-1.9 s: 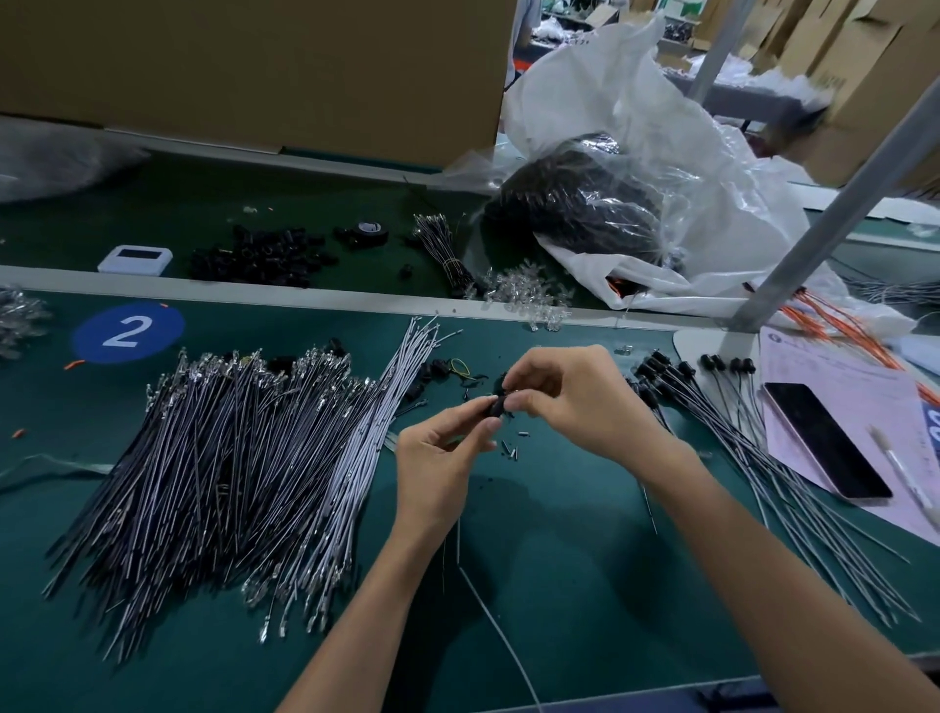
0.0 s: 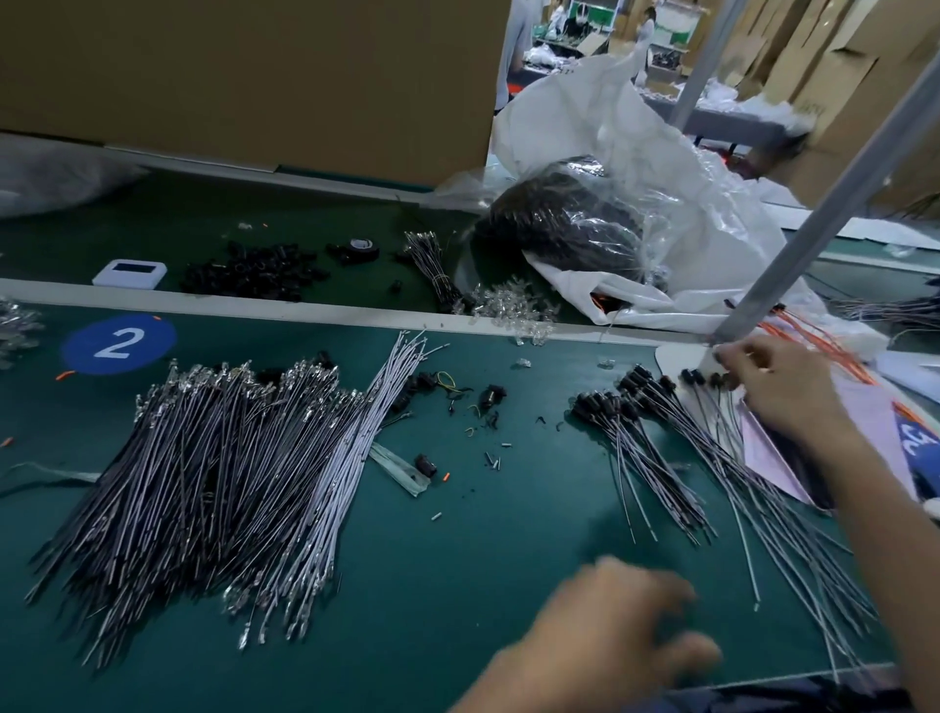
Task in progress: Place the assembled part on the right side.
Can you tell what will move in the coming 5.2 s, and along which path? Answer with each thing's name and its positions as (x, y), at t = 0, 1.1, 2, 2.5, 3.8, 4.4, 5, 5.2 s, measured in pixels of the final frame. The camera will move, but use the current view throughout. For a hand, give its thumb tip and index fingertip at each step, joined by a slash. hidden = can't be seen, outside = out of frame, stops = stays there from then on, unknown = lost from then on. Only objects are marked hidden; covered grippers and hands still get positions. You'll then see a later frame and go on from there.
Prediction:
black plastic socket: (425, 466) (425, 466) (425, 466) (425, 466) (425, 466) (441, 451) (459, 435) (459, 439)
long grey wire: hidden hidden (511, 379) (616, 499) (566, 552) (602, 555) (527, 457) (532, 456)
short black wire: hidden hidden hidden hidden (537, 531) (543, 459) (514, 460) (516, 456)
left hand: (719, 643)/(701, 600) (358, 409)/(354, 423) (477, 442)/(475, 433) (366, 444)/(376, 431) (507, 519)/(546, 503) (425, 467)/(448, 424) (453, 444)/(461, 427) (455, 447)/(463, 430)
right hand: (716, 347)/(714, 359) (526, 500)/(509, 496) (490, 366)/(465, 365) (626, 387)/(607, 384) (525, 479)/(516, 479) (551, 473)/(548, 468) (526, 463)/(525, 467) (530, 459)/(529, 464)

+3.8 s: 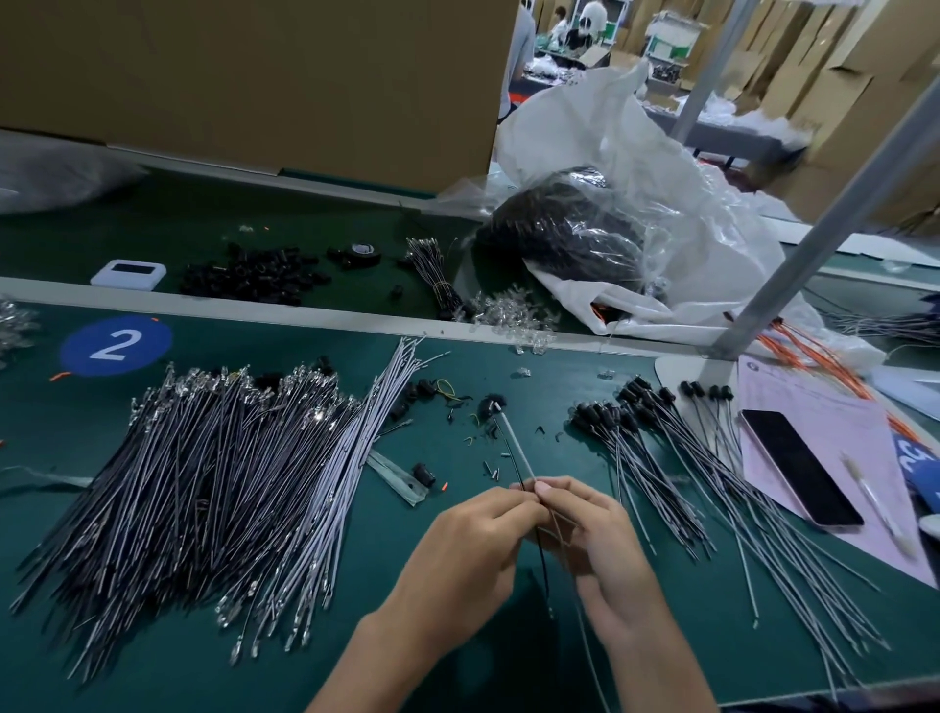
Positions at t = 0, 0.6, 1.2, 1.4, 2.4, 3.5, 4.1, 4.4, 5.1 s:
black plastic socket: (423, 475) (442, 460) (461, 445) (462, 449) (471, 461) (474, 461) (471, 461) (472, 467) (477, 472)
long grey wire: (568, 566) (605, 570) (530, 468) (534, 467) (525, 467) (501, 463) (501, 468) (503, 466) (506, 459)
short black wire: (539, 544) (546, 470) (517, 470) (518, 467) (509, 470) (492, 468) (491, 473) (494, 473) (448, 475)
left hand: (509, 531)/(549, 515) (426, 476)/(450, 433) (455, 454)/(464, 436) (457, 456)/(466, 440) (472, 468)/(475, 447) (478, 473)/(480, 451) (477, 474)/(479, 450) (476, 479)/(481, 456) (478, 486)/(484, 460)
right hand: (528, 490)/(519, 491) (554, 484)/(550, 480) (529, 474)/(528, 478) (533, 470)/(532, 476) (524, 469)/(523, 478) (498, 463)/(498, 478) (502, 469)/(500, 489) (504, 464)/(498, 486) (507, 461)/(497, 477)

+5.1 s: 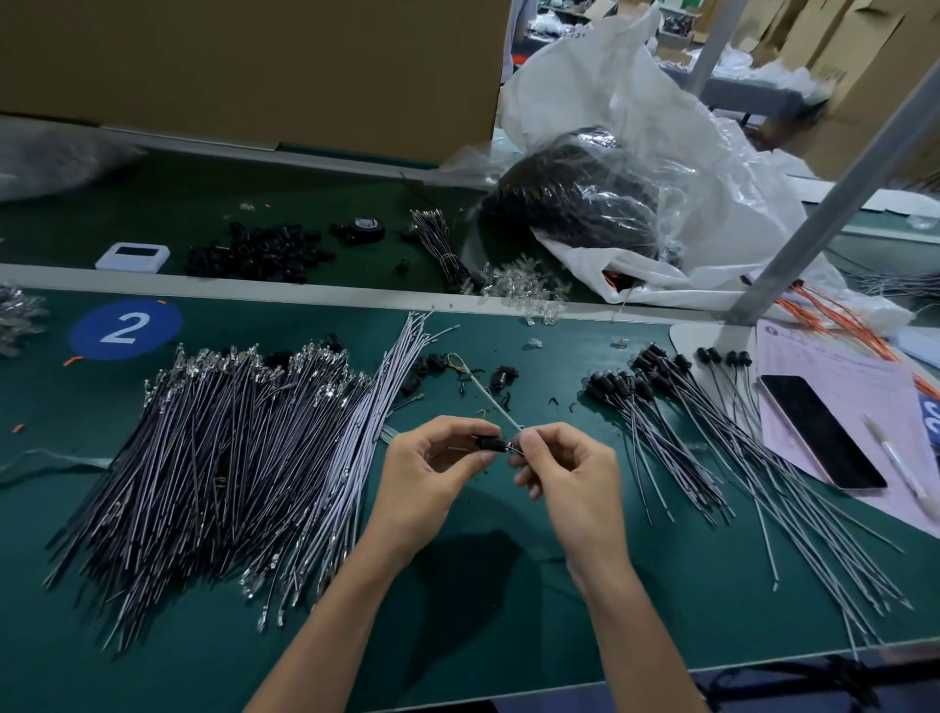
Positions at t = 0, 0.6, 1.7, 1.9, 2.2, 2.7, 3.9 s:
black plastic socket: (491, 444) (481, 432) (433, 414) (439, 414) (445, 419) (460, 425) (570, 457)
long grey wire: (520, 431) (489, 418) (516, 464) (513, 461) (511, 457) (513, 445) (428, 398)
short black wire: (461, 448) (460, 425) (516, 445) (511, 435) (500, 443) (494, 444) hidden
left hand: (492, 458)/(498, 432) (477, 438)/(466, 408) (418, 417)/(425, 399) (424, 417)/(431, 400) (430, 420)/(433, 404) (445, 426)/(452, 402) (312, 364)/(315, 356)
right hand: (521, 433)/(512, 448) (492, 424)/(485, 429) (523, 475)/(519, 472) (518, 471)/(514, 473) (514, 462)/(510, 472) (520, 448)/(515, 457) (556, 467)/(566, 462)

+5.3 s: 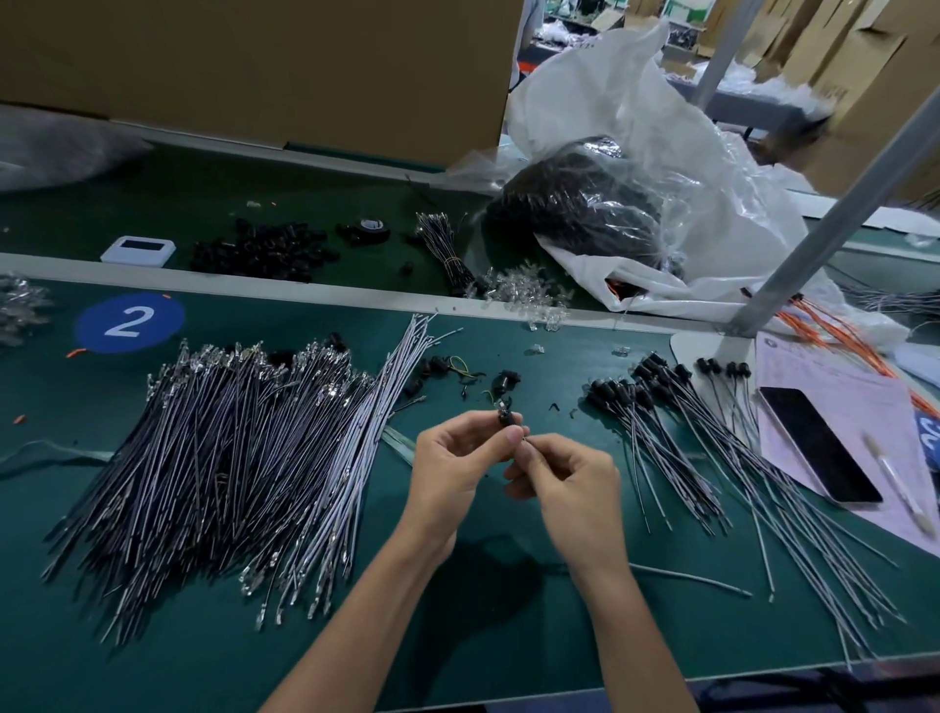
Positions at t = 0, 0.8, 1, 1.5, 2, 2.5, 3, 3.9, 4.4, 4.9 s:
long grey wire: (634, 567) (610, 569) (612, 572) (618, 568) (615, 565) (620, 576) (628, 583) (616, 582) (607, 582) (596, 585)
left hand: (522, 432)/(522, 421) (490, 422)/(503, 412) (496, 422)/(502, 414) (493, 418)/(503, 414) (489, 424)/(495, 416) (496, 426)/(497, 416) (496, 427)/(498, 416) (520, 441)/(528, 428) (519, 443)/(529, 419) (520, 449)/(527, 435)

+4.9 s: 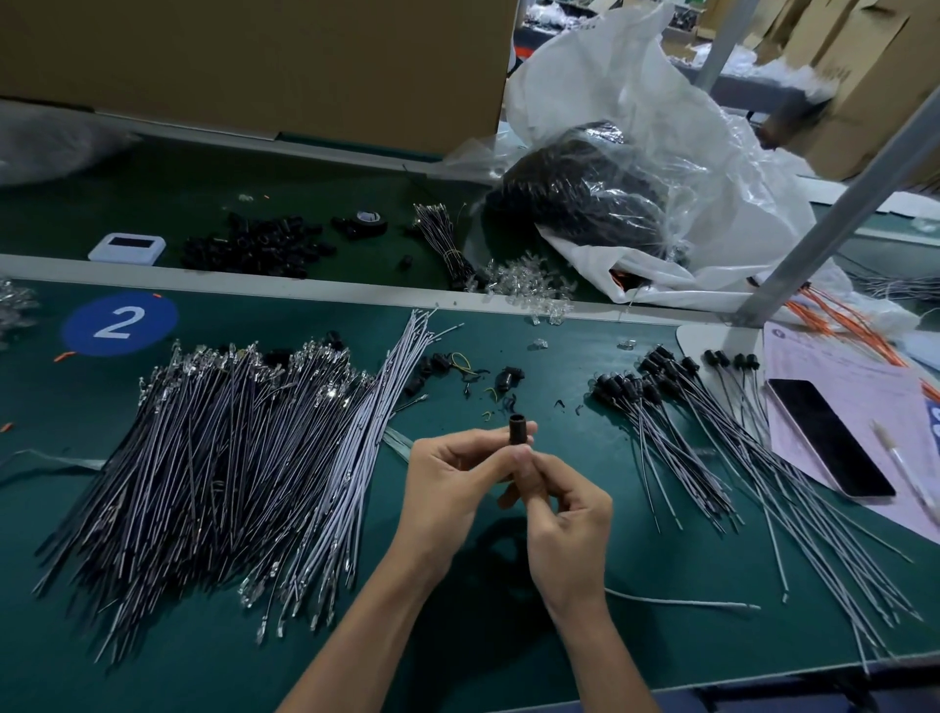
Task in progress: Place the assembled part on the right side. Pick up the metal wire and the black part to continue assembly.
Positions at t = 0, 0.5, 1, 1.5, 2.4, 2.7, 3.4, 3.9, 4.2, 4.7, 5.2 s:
black plastic socket: (517, 429) (485, 416) (456, 401) (488, 406) (491, 405) (496, 408) (505, 417) (507, 421) (526, 413) (888, 314) hidden
long grey wire: (609, 592) (585, 567) (606, 605) (448, 562) (454, 575) (454, 574) (448, 583) (448, 581) (476, 573) outside hidden
short black wire: hidden hidden hidden (429, 570) (442, 575) (442, 574) (434, 580) (436, 581) (464, 581) hidden hidden
small clear plastic insert: (539, 344) (539, 344) (539, 344) (539, 344) (498, 387) (501, 394) hidden hidden hidden hidden hidden
left hand: (528, 451)/(535, 437) (499, 439)/(508, 426) (478, 419)/(480, 420) (490, 422)/(501, 420) (494, 419)/(496, 401) (495, 422)/(495, 404) (499, 428)/(512, 412) (502, 428)/(517, 412) (527, 441)/(520, 415) outside (346, 402)/(346, 396)
right hand: (518, 455)/(500, 461) (491, 451)/(480, 443) (474, 455)/(478, 496) (564, 353)/(542, 334) (504, 381)/(500, 378) (508, 393)/(505, 394) (509, 409)/(509, 403) (508, 416)/(506, 408) (528, 393)/(523, 398) (921, 258)/(861, 284) (633, 412)/(629, 388)

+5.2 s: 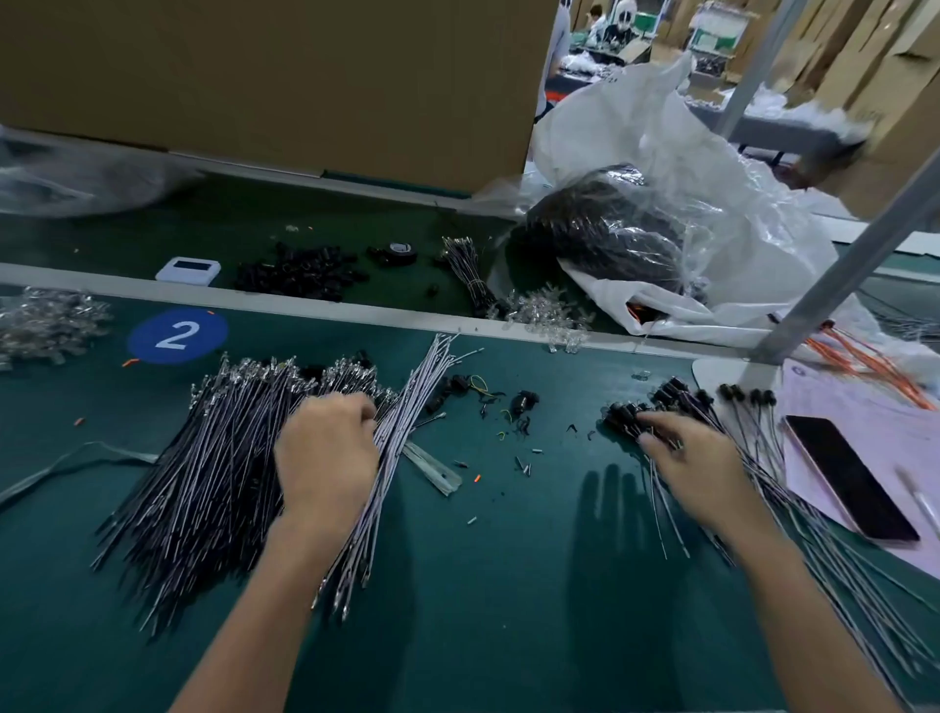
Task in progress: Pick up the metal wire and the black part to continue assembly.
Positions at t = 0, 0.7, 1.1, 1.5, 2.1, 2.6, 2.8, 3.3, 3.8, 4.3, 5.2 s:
long grey wire: hidden hidden hidden (452, 530) (463, 538) (479, 545) (452, 546) (475, 545) (508, 541) (527, 547) (614, 451)
short black wire: hidden hidden (328, 445) (391, 430) (451, 459) (457, 472) (473, 446) (466, 479) (448, 434) (529, 410) (596, 449)
left hand: (371, 415)/(371, 409) (330, 383)/(331, 394) (339, 375)/(344, 386) (388, 395)/(395, 402) (442, 395)/(449, 399) (470, 402)/(474, 401) (485, 407)/(489, 405) (452, 401)/(451, 385) (414, 396)/(429, 398) (514, 462)/(518, 473) (531, 396)/(509, 393)
right hand: (642, 438)/(639, 415) (419, 467)/(380, 455) (420, 438)/(402, 449) (439, 427)/(429, 429) (474, 562)/(470, 572) (477, 510)/(481, 476) (471, 458)/(470, 458) (489, 443)/(488, 451) (526, 433)/(517, 435) (535, 412)/(528, 410) (606, 454)/(606, 451)

